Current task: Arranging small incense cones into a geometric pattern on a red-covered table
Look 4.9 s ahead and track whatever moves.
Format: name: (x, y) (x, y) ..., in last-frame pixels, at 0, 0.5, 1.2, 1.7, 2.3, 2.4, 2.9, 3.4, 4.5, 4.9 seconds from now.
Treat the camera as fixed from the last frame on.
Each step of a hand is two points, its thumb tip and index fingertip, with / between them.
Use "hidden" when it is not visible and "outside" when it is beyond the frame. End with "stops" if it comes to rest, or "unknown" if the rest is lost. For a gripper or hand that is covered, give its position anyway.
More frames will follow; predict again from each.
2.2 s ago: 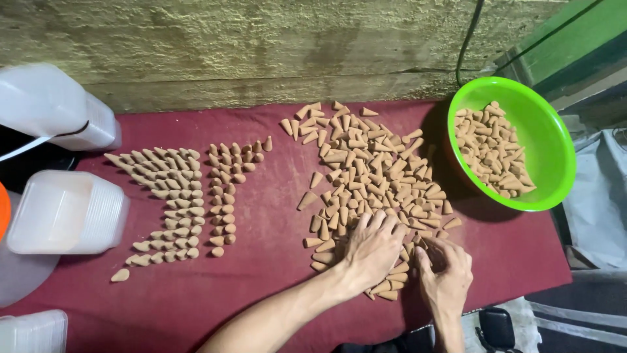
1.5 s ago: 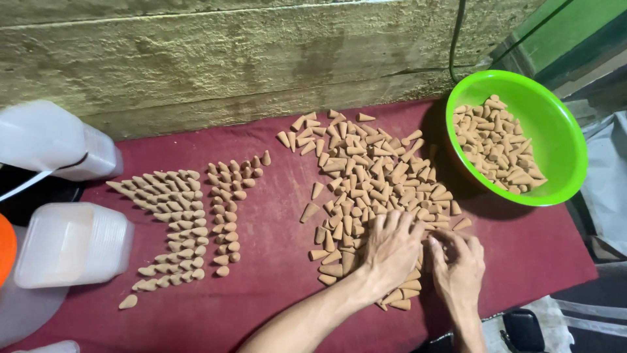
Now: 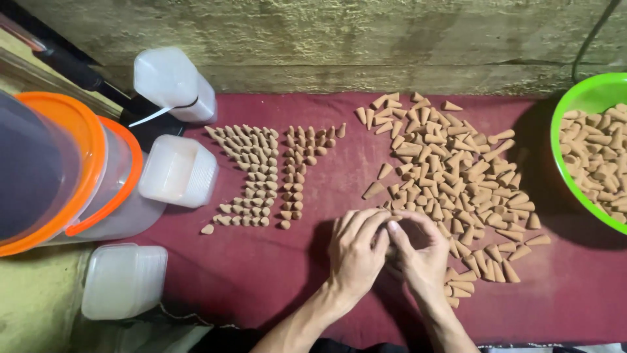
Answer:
left hand: (384, 226)/(388, 213) (300, 231)/(297, 223) (292, 229)/(290, 224) (290, 229)/(289, 223) (291, 230)/(289, 224) (291, 230)/(288, 224) (340, 222)/(342, 222) (383, 218)/(388, 209) (372, 221)/(377, 216) (324, 229)/(324, 222)
right hand: (389, 225)/(395, 212) (303, 228)/(303, 222) (294, 227)/(294, 219) (293, 227)/(295, 220) (295, 226)/(298, 223) (294, 226)/(297, 223) (347, 229)/(355, 221) (386, 223)/(397, 212) (374, 226)/(377, 218) (328, 229)/(327, 222)

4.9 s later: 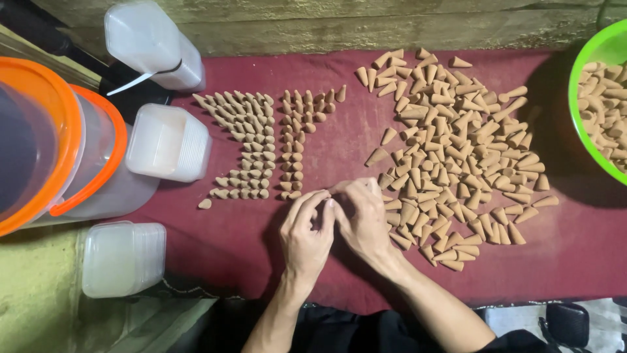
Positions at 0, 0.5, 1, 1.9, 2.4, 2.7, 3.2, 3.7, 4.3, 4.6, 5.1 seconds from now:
small tan incense cone: hidden hidden hidden hidden hidden hidden hidden (423, 182) (343, 188) (335, 186) (321, 184)
left hand: (329, 202)/(329, 194) (310, 202)/(305, 192) (308, 201)/(306, 191) (344, 204)/(338, 198) (399, 189)/(409, 177) (403, 189)/(427, 170) (413, 185)/(423, 177) (415, 184)/(424, 175) (341, 201)/(340, 186) (321, 207)/(313, 185) (318, 205)/(308, 184)
right hand: (332, 201)/(331, 194) (309, 197)/(312, 192) (308, 198)/(311, 190) (345, 208)/(346, 195) (420, 192)/(429, 182) (424, 198)/(428, 181) (424, 190)/(427, 181) (422, 186)/(429, 178) (341, 194)/(343, 183) (315, 189)/(314, 181) (309, 187)/(308, 181)

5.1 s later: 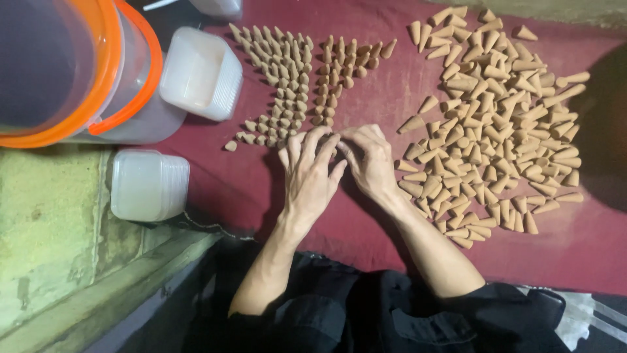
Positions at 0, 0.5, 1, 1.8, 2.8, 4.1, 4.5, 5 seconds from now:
small tan incense cone: (348, 141) (335, 137) (330, 146) stops
small tan incense cone: hidden hidden hidden hidden hidden (514, 185) (426, 150) hidden
left hand: (344, 162)/(338, 139) (347, 163)/(338, 140) (426, 160)/(427, 141) (511, 200)/(521, 180) (511, 200)/(511, 190) (544, 187)/(556, 177) (441, 149)/(445, 138) (354, 138)/(350, 120)
right hand: (338, 143)/(337, 136) (341, 144)/(339, 135) (431, 159)/(433, 146) (543, 201)/(554, 191) (518, 197)/(526, 196) (522, 192)/(538, 178) (431, 152)/(436, 136) (343, 132)/(345, 124)

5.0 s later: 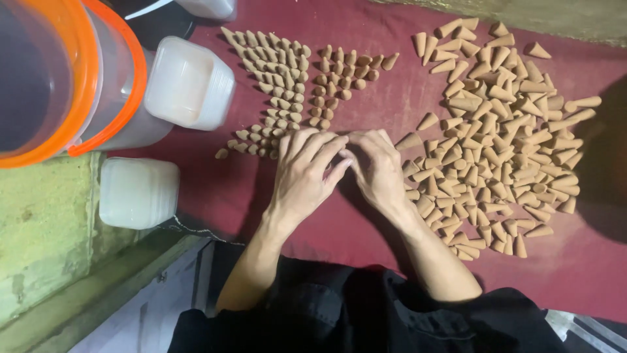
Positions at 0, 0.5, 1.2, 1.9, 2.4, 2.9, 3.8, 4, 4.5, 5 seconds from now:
small tan incense cone: hidden hidden hidden hidden hidden hidden (428, 150) (388, 139) hidden hidden
left hand: (350, 159)/(346, 140) (339, 157)/(335, 143) (344, 159)/(337, 140) (352, 158)/(341, 127) (446, 171)/(445, 142) (505, 176)/(512, 163) (434, 166)/(441, 146) (389, 164)/(392, 139) (348, 157)/(337, 130) (348, 170)/(337, 139)
right hand: (339, 150)/(341, 141) (334, 150)/(335, 141) (336, 147)/(335, 138) (343, 149)/(341, 132) (443, 170)/(453, 149) (510, 178)/(522, 169) (437, 158)/(443, 148) (392, 147)/(392, 137) (347, 135)/(345, 127) (350, 146)/(347, 137)

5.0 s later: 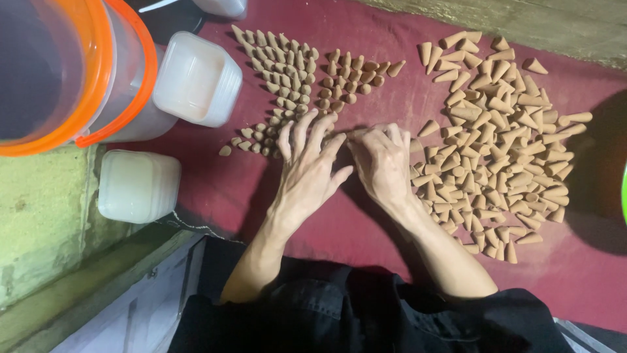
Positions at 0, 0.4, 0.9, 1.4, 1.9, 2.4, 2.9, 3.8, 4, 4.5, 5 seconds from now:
left hand: (350, 170)/(341, 139) (347, 186)/(339, 157) (344, 191)/(336, 169) (345, 188)/(337, 168) (363, 178)/(369, 165) (449, 158)/(449, 141) (434, 143)/(436, 129) (443, 161)/(440, 150) (457, 146)/(457, 134) (479, 137)/(486, 123) (484, 167)/(498, 150)
right hand: (352, 147)/(350, 138) (351, 166)/(349, 158) (346, 174)/(344, 167) (344, 175)/(342, 166) (377, 175)/(379, 164) (478, 189)/(485, 180) (484, 188)/(492, 180) (465, 185)/(474, 179) (482, 180)/(497, 177) (496, 144)/(514, 144) (476, 158)/(489, 149)

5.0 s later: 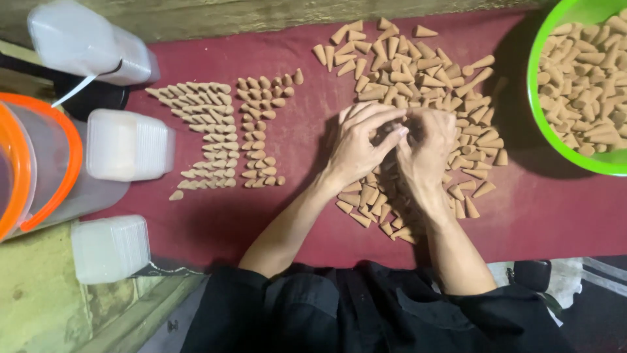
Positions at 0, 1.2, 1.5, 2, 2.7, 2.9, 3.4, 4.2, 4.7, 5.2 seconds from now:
small tan incense cone: (405, 122) (287, 170) (289, 170) (286, 169) (280, 168) stops
small tan incense cone: hidden hidden hidden hidden hidden hidden hidden (306, 178) (288, 185) (290, 184)
left hand: (401, 132)/(405, 113) (286, 177)/(276, 167) (290, 175)/(279, 165) (322, 168)/(309, 150) (424, 137)/(426, 122) (427, 113)/(433, 100) (433, 123)/(432, 115) (314, 185)/(303, 169) (291, 188)/(282, 180) (292, 186)/(283, 179)
right hand: (397, 125)/(403, 115) (282, 170)/(279, 162) (283, 169)/(281, 161) (320, 166)/(314, 154) (429, 145)/(436, 135) (433, 125)/(437, 116) (428, 129)/(436, 116) (307, 181)/(306, 172) (291, 185)/(288, 178) (295, 186)/(291, 178)

